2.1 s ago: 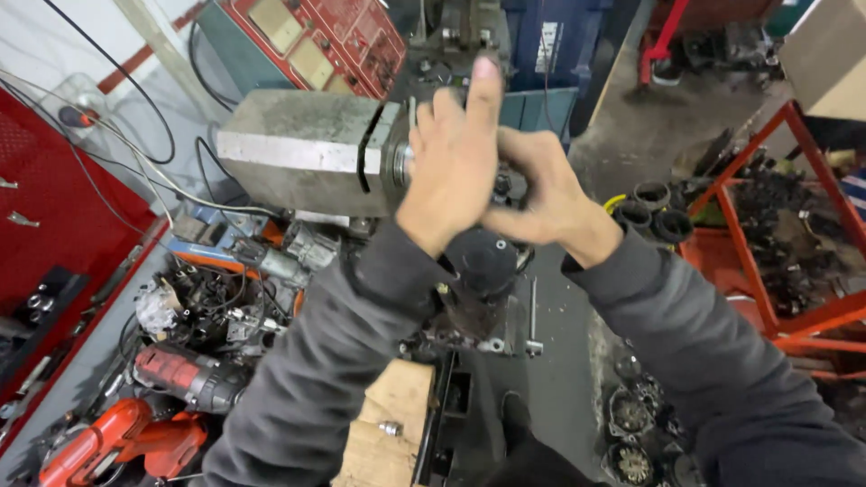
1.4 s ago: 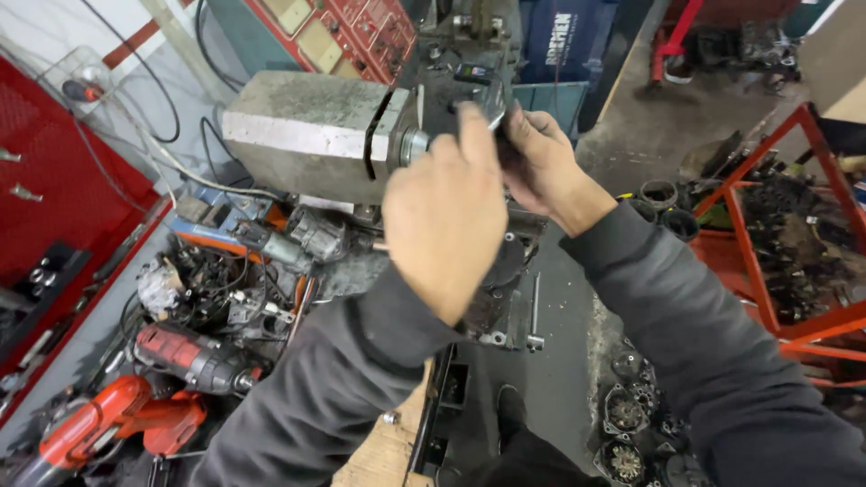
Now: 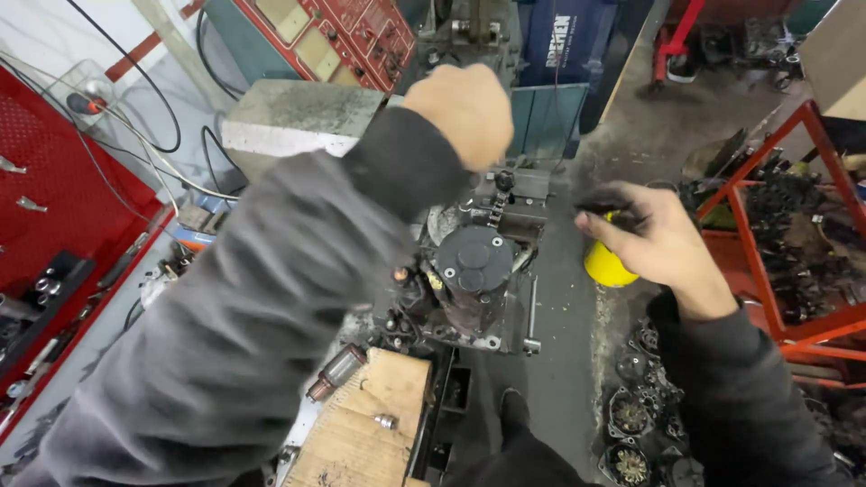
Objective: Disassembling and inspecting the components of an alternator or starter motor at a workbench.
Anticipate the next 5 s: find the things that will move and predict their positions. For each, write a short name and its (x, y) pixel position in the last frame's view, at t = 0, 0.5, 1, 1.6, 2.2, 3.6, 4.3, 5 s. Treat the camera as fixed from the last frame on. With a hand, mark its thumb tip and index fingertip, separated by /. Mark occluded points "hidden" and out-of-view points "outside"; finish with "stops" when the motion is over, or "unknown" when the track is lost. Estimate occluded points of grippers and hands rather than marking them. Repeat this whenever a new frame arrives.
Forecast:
steel T-handle wrench: (483, 130) (451, 117) (444, 125) (464, 136) (434, 135) (430, 119) (409, 151) (421, 146)
small dark round metal part: (605, 211) hidden hidden (417, 149) (410, 161) (410, 156) (424, 172) (441, 152)
left hand: (482, 128)/(469, 122) (441, 104)/(453, 113) (442, 95)/(466, 95) (435, 123)/(401, 161) (446, 175)/(417, 179) (426, 164)/(410, 151) (447, 198)/(422, 155) (472, 186)/(413, 70)
right hand: (584, 225)/(580, 209) (406, 147)/(500, 152) (412, 143)/(491, 169) (494, 144)/(478, 130) (456, 119)/(430, 111) (432, 127)/(426, 103) (399, 142)/(488, 148) (425, 125)/(457, 165)

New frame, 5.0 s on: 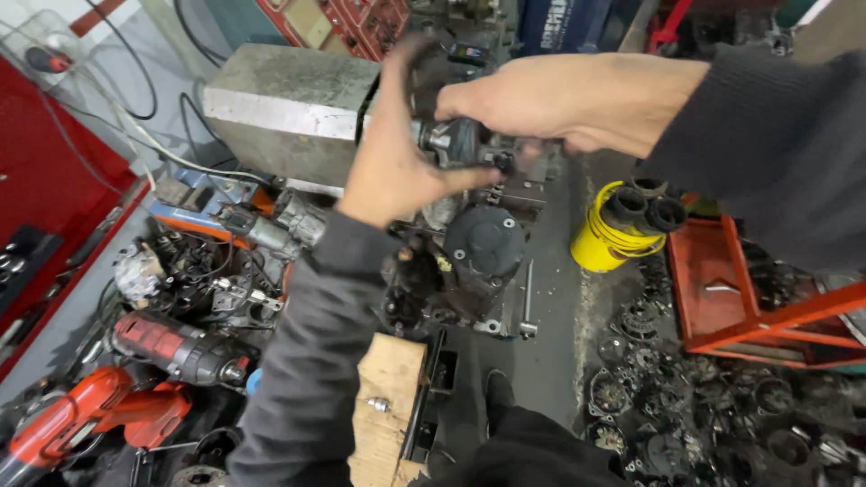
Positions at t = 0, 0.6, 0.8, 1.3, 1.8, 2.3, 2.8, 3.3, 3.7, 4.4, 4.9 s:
steel T-handle wrench: (441, 133) (466, 125) (403, 116) (405, 109) (407, 100) (414, 116) (420, 133) (460, 119) (470, 227) (484, 213) hidden
small dark round metal part: (463, 141) hidden hidden hidden hidden hidden (331, 243) (365, 254) (464, 278) (398, 224) (534, 191)
left hand: (491, 180)/(437, 44) (480, 155)/(429, 136) (477, 153)/(439, 178) (496, 135)/(479, 118) (609, 109)/(579, 21) (392, 144)/(356, 132) (341, 237)/(345, 261) (395, 235)/(388, 247) (495, 289)/(486, 260) (431, 228)/(436, 210) (497, 222)/(590, 173)
right hand: (449, 109)/(478, 156) (505, 125)/(508, 122) (438, 125)/(417, 124) (483, 122)/(430, 109) (454, 161)/(440, 158) (427, 124)/(422, 38) (397, 135)/(436, 149) (525, 96)/(539, 119) (460, 202)/(480, 213) (524, 217)/(520, 181) (504, 217)/(524, 233)

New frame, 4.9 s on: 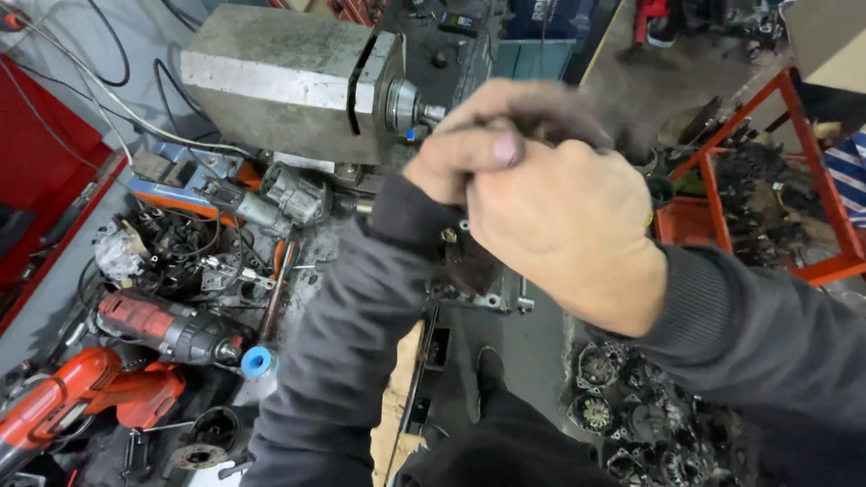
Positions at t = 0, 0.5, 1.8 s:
small dark round metal part: (539, 131) hidden (501, 250)
left hand: (502, 161)/(598, 110) (579, 283)/(532, 163) (503, 272)/(512, 236)
right hand: (507, 163)/(526, 180) (526, 235)/(532, 233) (557, 273)/(572, 210)

